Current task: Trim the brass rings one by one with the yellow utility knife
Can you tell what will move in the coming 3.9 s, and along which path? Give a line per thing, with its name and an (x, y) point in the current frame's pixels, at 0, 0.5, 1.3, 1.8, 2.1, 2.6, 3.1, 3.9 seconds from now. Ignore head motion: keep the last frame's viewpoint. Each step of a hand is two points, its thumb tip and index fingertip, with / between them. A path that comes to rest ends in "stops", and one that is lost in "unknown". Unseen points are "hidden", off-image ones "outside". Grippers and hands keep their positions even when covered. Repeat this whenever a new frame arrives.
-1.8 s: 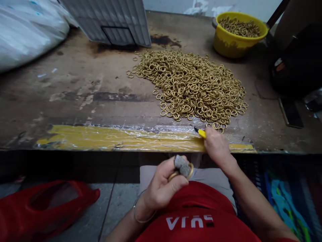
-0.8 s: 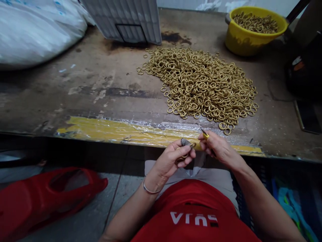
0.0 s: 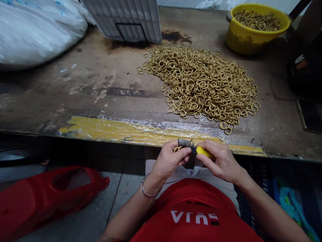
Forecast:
yellow utility knife: (202, 152) (219, 130) (219, 116) (211, 145) (207, 142) (207, 141) (229, 131) (220, 142)
bunch of brass rings: (177, 149) (186, 158) (185, 155) (186, 143) (181, 144) (183, 148) hidden hidden
brass ring: (192, 143) (201, 158) hidden hidden hidden hidden hidden hidden
left hand: (193, 148)/(189, 151) (204, 166)/(198, 168) (198, 143)/(195, 146) (196, 142)/(196, 141) (196, 141)/(194, 143) (197, 151)/(195, 154) (193, 164)/(190, 163) (206, 151)/(203, 153)
right hand: (198, 155)/(197, 153) (213, 128)/(214, 129) (219, 118)/(218, 121) (200, 134)/(201, 142) (203, 144)/(200, 144) (206, 140)/(206, 138) (224, 131)/(225, 131) (209, 146)/(208, 148)

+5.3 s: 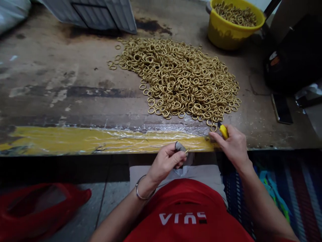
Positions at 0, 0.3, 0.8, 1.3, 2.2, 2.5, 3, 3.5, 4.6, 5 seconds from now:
yellow utility knife: (223, 131) (219, 126) (203, 140) (191, 144) (184, 115) (189, 125) (190, 146) (197, 123) (190, 142) (187, 137)
brass ring: hidden hidden (189, 140) (183, 140) (167, 143) hidden hidden hidden hidden hidden
brass ring: hidden hidden hidden hidden hidden (176, 127) (176, 144) (181, 167) hidden hidden
left hand: (186, 151)/(182, 157) (191, 143)/(193, 145) (189, 146)/(186, 148) (183, 144)/(180, 145) (166, 141)/(168, 144) (164, 132)/(164, 139) (174, 150)/(174, 150) (178, 168)/(174, 166) (177, 145)/(178, 140) (178, 143)/(176, 144)
right hand: (214, 131)/(219, 129) (215, 128)/(217, 133) (189, 138)/(195, 142) (187, 145)/(189, 150) (179, 115)/(183, 117) (177, 128)/(182, 133) (176, 157)/(181, 147) (188, 127)/(194, 134) (175, 135)/(181, 140) (181, 142)/(181, 144)

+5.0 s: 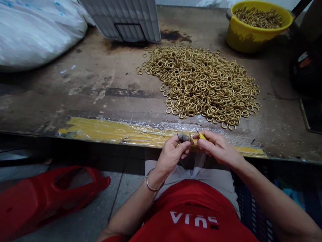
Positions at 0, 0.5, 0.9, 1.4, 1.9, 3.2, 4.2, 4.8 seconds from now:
yellow utility knife: (202, 136) (199, 148) (205, 120) (198, 114) (206, 141) (195, 144) (196, 131) (201, 135)
bunch of brass rings: (177, 147) (175, 148) (173, 148) (169, 140) (179, 148) (176, 144) (175, 151) (175, 154)
brass ring: (192, 137) (192, 139) (186, 144) hidden hidden hidden hidden hidden
brass ring: hidden hidden hidden (189, 119) (193, 144) (187, 138) hidden hidden
left hand: (193, 141)/(190, 143) (191, 143)/(188, 146) (186, 147)/(185, 150) (177, 137)/(178, 140) (191, 150)/(193, 145) (185, 145)/(183, 149) (184, 136)/(186, 135) (187, 138)/(187, 138)
right hand: (196, 140)/(195, 143) (194, 153)/(192, 146) (197, 120)/(202, 121) (188, 118)/(194, 122) (190, 139)/(195, 144) (197, 143)/(196, 143) (183, 131)/(186, 135) (189, 138)/(190, 141)

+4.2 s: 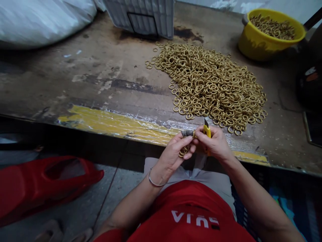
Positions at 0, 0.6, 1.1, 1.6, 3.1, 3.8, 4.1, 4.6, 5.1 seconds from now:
yellow utility knife: (207, 133) (210, 137) (209, 142) (202, 147) (199, 145) (193, 119) (203, 133) (208, 145) (212, 127)
bunch of brass rings: (184, 151) (184, 154) (183, 157) hidden (182, 144) (171, 150) (173, 149) (183, 159) (180, 162)
brass ring: hidden hidden hidden hidden hidden hidden (188, 134) (196, 140) (197, 158)
left hand: (195, 137)/(195, 136) (199, 139)/(195, 139) (198, 143)/(197, 144) (198, 142)/(196, 145) (193, 141)/(191, 144) (180, 138)/(180, 138) (184, 134)/(181, 138) (195, 142)/(191, 147) (196, 158)/(189, 161)
right hand: (194, 132)/(195, 136) (198, 139)/(198, 142) (203, 144)/(198, 140) (203, 146)/(199, 143) (202, 148)/(197, 145) (194, 121)/(193, 121) (192, 137)/(196, 142) (205, 145)/(199, 143) (213, 133)/(210, 133)

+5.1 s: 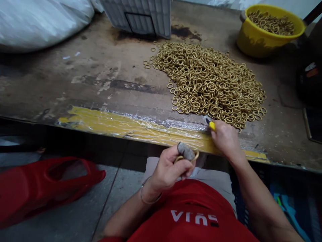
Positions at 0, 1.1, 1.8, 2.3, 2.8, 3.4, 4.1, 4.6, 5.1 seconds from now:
yellow utility knife: (212, 126) (211, 138) (204, 133) (191, 112) (204, 137) (198, 142) (184, 121) (205, 136) (201, 150)
bunch of brass rings: (179, 159) (180, 138) (181, 142) (169, 150) (177, 142) (181, 142) hidden hidden hidden
brass ring: hidden (195, 132) (195, 136) (177, 139) hidden hidden hidden hidden hidden
brass ring: hidden hidden hidden hidden (181, 120) (181, 120) (185, 133) (189, 144) (194, 143)
left hand: (195, 155)/(188, 159) (195, 135)/(192, 137) (198, 143)/(193, 146) (176, 137)/(179, 139) (187, 140)/(188, 135) (193, 141)/(190, 143) (197, 165)/(194, 161) (185, 144)/(185, 145) (194, 148)/(190, 150)
right hand: (212, 132)/(210, 131) (196, 129)/(202, 137) (210, 136)/(207, 135) (189, 110)/(187, 111) (189, 131)/(193, 135) (202, 145)/(200, 143) (183, 122)/(183, 121) (192, 142)/(196, 146) (202, 153)/(197, 151)

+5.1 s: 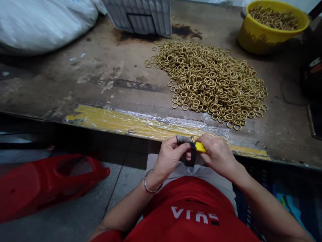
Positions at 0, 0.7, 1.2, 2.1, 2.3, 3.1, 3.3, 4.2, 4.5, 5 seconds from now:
yellow utility knife: (200, 147) (192, 118) (181, 109) (197, 139) (200, 128) (187, 118) (197, 128) (200, 123) (186, 111) (195, 130)
brass ring: (193, 139) (183, 144) hidden hidden hidden hidden hidden hidden hidden hidden
brass ring: hidden hidden (172, 116) (190, 131) (187, 134) hidden hidden hidden hidden hidden
brass ring: hidden hidden hidden hidden hidden hidden (183, 135) (185, 142) hidden hidden
left hand: (193, 144)/(189, 146) (184, 149)/(181, 156) (170, 129)/(171, 134) (190, 135)/(189, 139) (186, 141)/(184, 147) (170, 126)/(169, 131) (182, 136)/(182, 139) (185, 146)/(182, 150) (179, 136)/(177, 141) (182, 133)/(180, 138)
right hand: (201, 149)/(196, 147) (195, 119)/(192, 118) (174, 113)/(177, 119) (199, 139)/(197, 139) (207, 129)/(205, 129) (179, 123)/(183, 127) (185, 134)/(190, 138) (205, 128)/(202, 129) (187, 111)/(186, 110) (186, 137)/(188, 140)

